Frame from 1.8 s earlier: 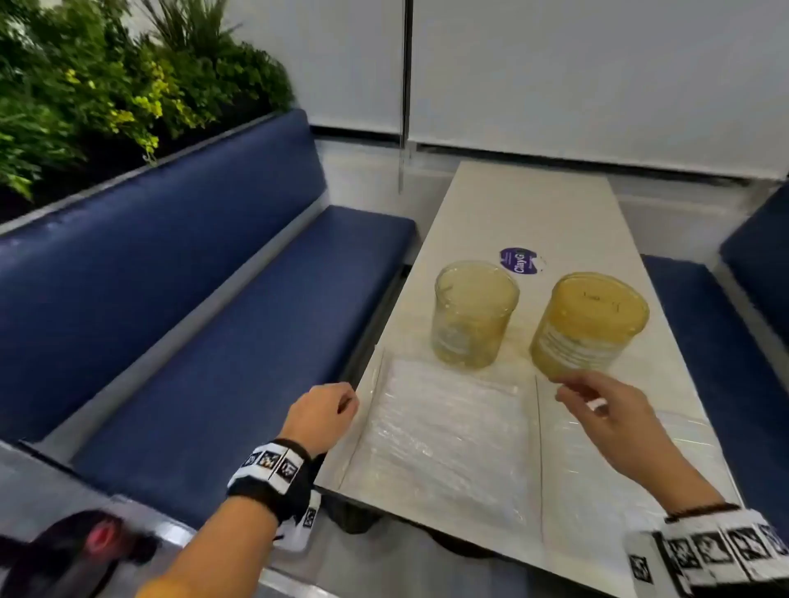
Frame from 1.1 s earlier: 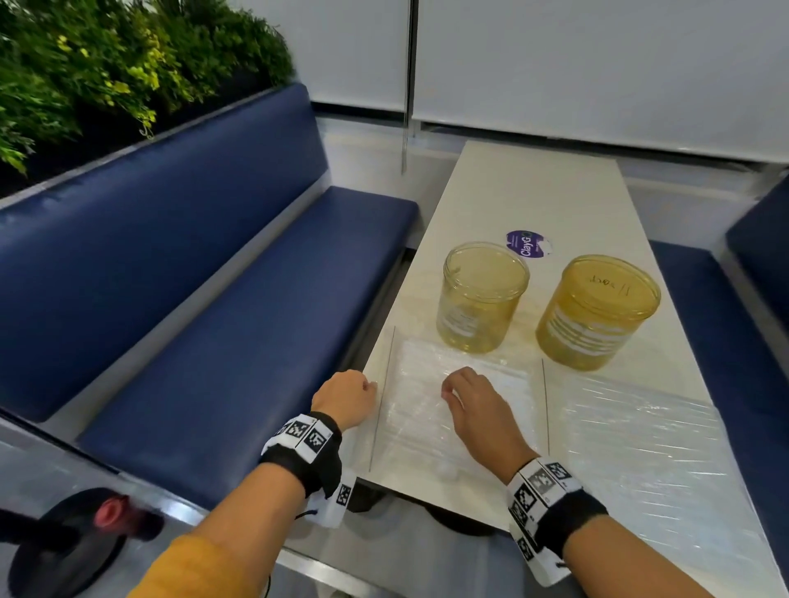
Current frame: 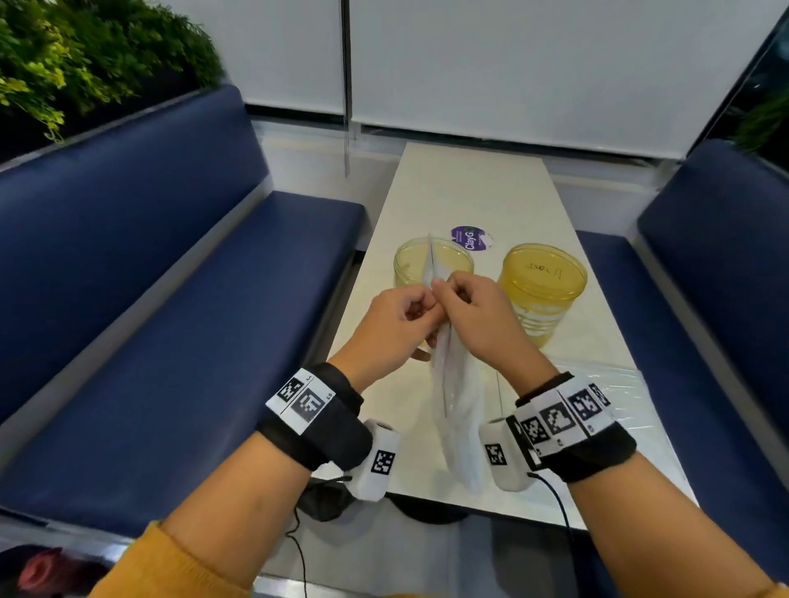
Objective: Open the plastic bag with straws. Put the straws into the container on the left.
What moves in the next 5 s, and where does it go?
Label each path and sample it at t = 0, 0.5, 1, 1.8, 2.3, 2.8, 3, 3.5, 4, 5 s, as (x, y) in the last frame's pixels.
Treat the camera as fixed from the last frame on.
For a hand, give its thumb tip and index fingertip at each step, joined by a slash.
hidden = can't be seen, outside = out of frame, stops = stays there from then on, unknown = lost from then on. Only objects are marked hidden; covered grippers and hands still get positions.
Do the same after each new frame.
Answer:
clear zip bag of straws: (456, 382) (454, 380) (462, 388) (474, 380) (468, 370) (473, 385) (465, 381) (465, 386) (456, 386) (433, 368)
bunch of wrapped straws: hidden hidden hidden hidden hidden hidden hidden hidden (425, 289) (479, 102)
left hand: (443, 300)/(439, 318) (452, 287)/(447, 322) (449, 292)/(449, 320) (460, 310)/(464, 282) (398, 306)/(438, 276) (440, 313)/(464, 278) (422, 310)/(443, 266) (477, 319)/(443, 279) (429, 292)/(440, 298) (385, 304)/(380, 314)
right hand: (435, 280)/(443, 309) (458, 288)/(448, 315) (458, 297)/(460, 327) (493, 296)/(500, 297) (578, 314)/(557, 302) (433, 316)/(440, 291) (433, 319)/(439, 297) (428, 272)/(427, 272) (391, 281)/(430, 287) (493, 9)/(504, 69)

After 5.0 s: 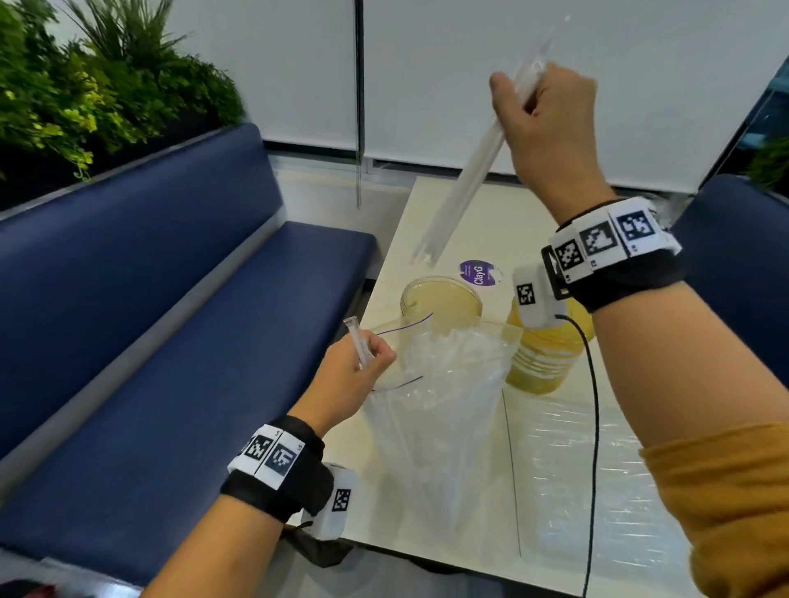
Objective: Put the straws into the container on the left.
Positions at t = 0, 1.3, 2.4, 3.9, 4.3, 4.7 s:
clear zip bag of straws: (438, 419) (415, 438) (424, 445) (429, 436) (428, 427) (416, 425)
bunch of wrapped straws: (483, 158) (422, 293) stops
bunch of wrapped straws: hidden hidden (374, 335) (409, 255) (489, 145) (490, 196)
left hand: (389, 350)/(384, 360) (397, 361)/(393, 314) (403, 333)/(402, 329) (412, 352)/(392, 355) (396, 348)/(391, 350) (372, 352)/(368, 356)
right hand: (496, 73)/(508, 127) (383, 357)/(381, 332) (341, 321)/(369, 263) (410, 164)/(412, 207) (508, 32)/(506, 84) (502, 107)/(499, 146)

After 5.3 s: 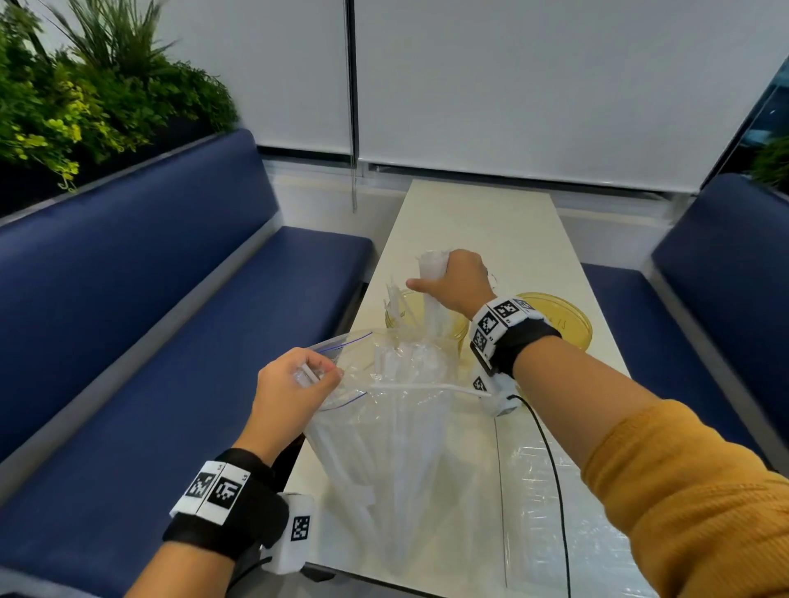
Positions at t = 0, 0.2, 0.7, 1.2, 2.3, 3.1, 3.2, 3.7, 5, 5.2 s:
clear zip bag of straws: (388, 446) (391, 446) (391, 445) (390, 443) (392, 454) (384, 455) (383, 455) (385, 454) (381, 457) (379, 461)
bunch of wrapped straws: (434, 302) (405, 307) stops
bunch of wrapped straws: hidden hidden hidden hidden hidden hidden hidden (350, 363) (340, 335) (337, 328)
left hand: (338, 371)/(332, 375) (346, 366)/(341, 369) (357, 358)/(350, 361) (347, 362)/(348, 360) (362, 341)/(370, 339) (317, 332)/(349, 320) (316, 332)/(348, 321) (362, 366)/(353, 328) (365, 346)/(371, 344) (365, 360)/(367, 365)
right hand: (411, 277)/(442, 282) (416, 268)/(435, 240) (414, 266)/(421, 250) (431, 301)/(418, 298) (367, 342)/(371, 332) (336, 421)/(363, 365) (330, 413)/(346, 371) (335, 373)/(330, 361) (280, 318)/(314, 290) (293, 284)/(313, 315)

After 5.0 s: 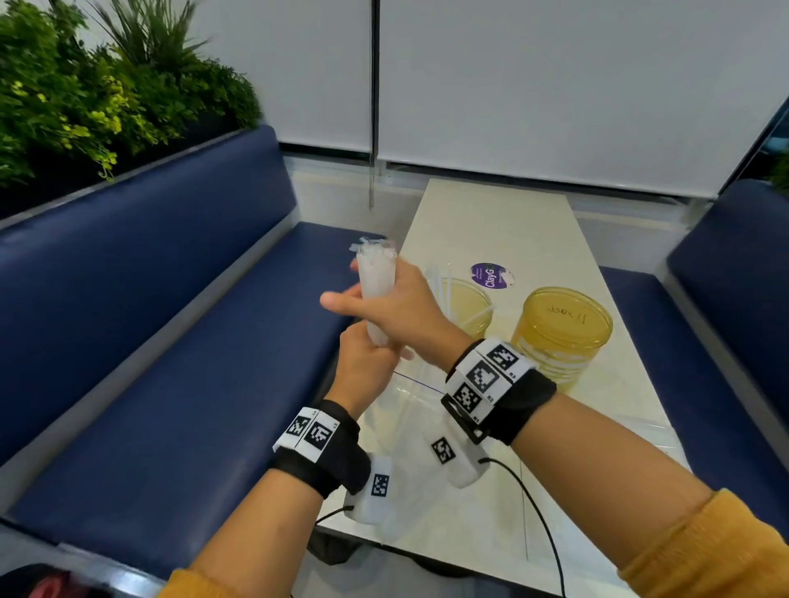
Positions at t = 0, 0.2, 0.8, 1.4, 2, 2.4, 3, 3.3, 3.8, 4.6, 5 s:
clear zip bag of straws: (413, 432) (411, 435) (421, 425) (413, 417) (423, 411) (415, 410) (415, 431) (409, 435) (412, 430) (412, 416) (399, 417)
bunch of wrapped straws: (378, 314) (379, 306) (488, 186) (464, 282) (446, 298) hidden hidden hidden hidden hidden hidden
bunch of wrapped straws: hidden hidden hidden hidden hidden hidden hidden hidden hidden (494, 178) (471, 244)
left hand: (399, 327)/(404, 326) (399, 341)/(400, 346) (378, 339)/(373, 356) (364, 334)/(369, 336) (374, 328)/(379, 330) (370, 340)/(379, 324) (395, 370)/(409, 319) (380, 377)/(413, 325) (395, 382)/(410, 328) (392, 373)/(409, 320) (378, 376)/(395, 326)
right hand: (328, 294)/(356, 272) (340, 264)/(357, 293) (471, 127)/(475, 154) (438, 264)/(445, 275) (445, 257)/(449, 281) (427, 273)/(434, 281) (416, 398)/(394, 377) (412, 398)/(397, 379) (429, 352)/(428, 345) (464, 202)/(474, 229) (448, 261)/(448, 278)

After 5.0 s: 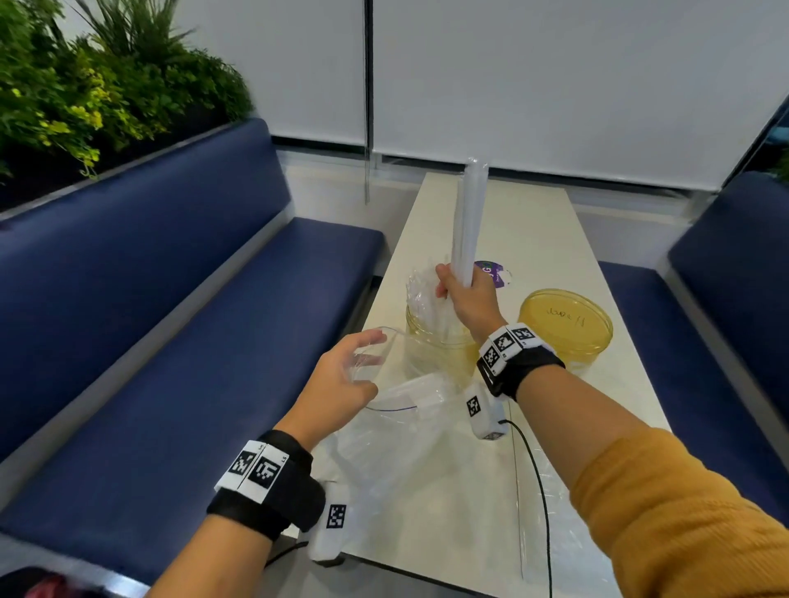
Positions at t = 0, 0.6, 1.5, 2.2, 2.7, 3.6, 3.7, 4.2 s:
clear zip bag of straws: (388, 432) (391, 433) (403, 445) (405, 454) (419, 448) (423, 456) (429, 458) (417, 449)
bunch of wrapped straws: (465, 247) (454, 303) hidden hidden hidden hidden hidden hidden
bunch of wrapped straws: hidden hidden hidden hidden (407, 375) (425, 309) (460, 253) (463, 271)
left hand: (367, 388)/(385, 335) (374, 386)/(393, 336) (384, 386)/(408, 323) (413, 405)/(422, 345) (427, 367)/(412, 384) (432, 364)/(426, 372) (429, 363)/(424, 369) (411, 363)/(419, 348)
right hand: (441, 265)/(442, 282) (437, 270)/(452, 264) (411, 370)/(419, 372) (441, 397)/(420, 373) (393, 354)/(426, 331) (397, 226)/(409, 250) (447, 142)/(457, 169) (445, 205)/(451, 218)

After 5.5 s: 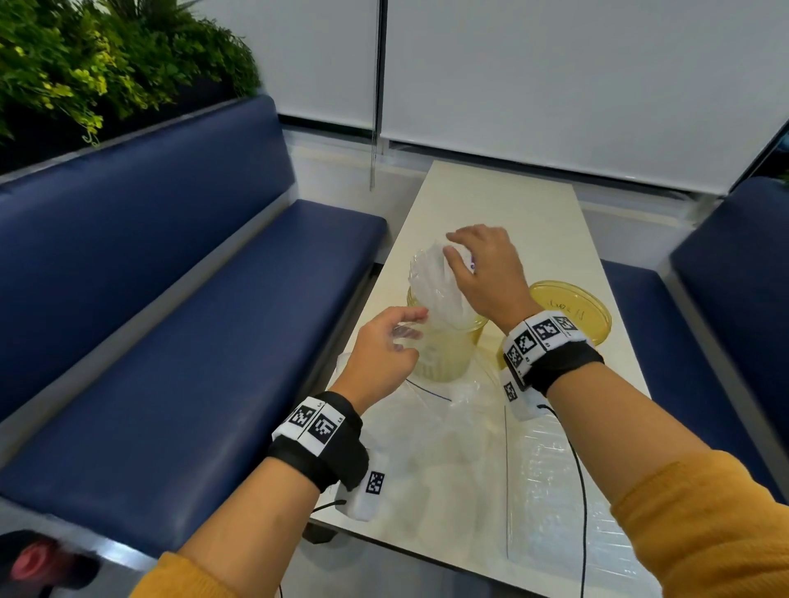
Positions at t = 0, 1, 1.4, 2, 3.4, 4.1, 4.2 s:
clear zip bag of straws: (413, 425) (413, 452) (420, 449) (426, 449) (416, 429) (420, 431) (423, 433)
bunch of wrapped straws: hidden hidden (434, 374) (424, 349) (482, 262) hidden hidden
left hand: (405, 353)/(427, 313) (433, 400)/(450, 347) (464, 390)/(446, 357) (445, 347)/(431, 367) (412, 347)/(421, 334) (415, 360)/(440, 328) (418, 372)/(445, 328)
right hand: (450, 248)/(451, 250) (449, 409)/(444, 399) (456, 375)/(456, 367) (406, 264)/(399, 279) (464, 217)/(468, 237) (464, 238)/(463, 238) (469, 231)/(476, 265)

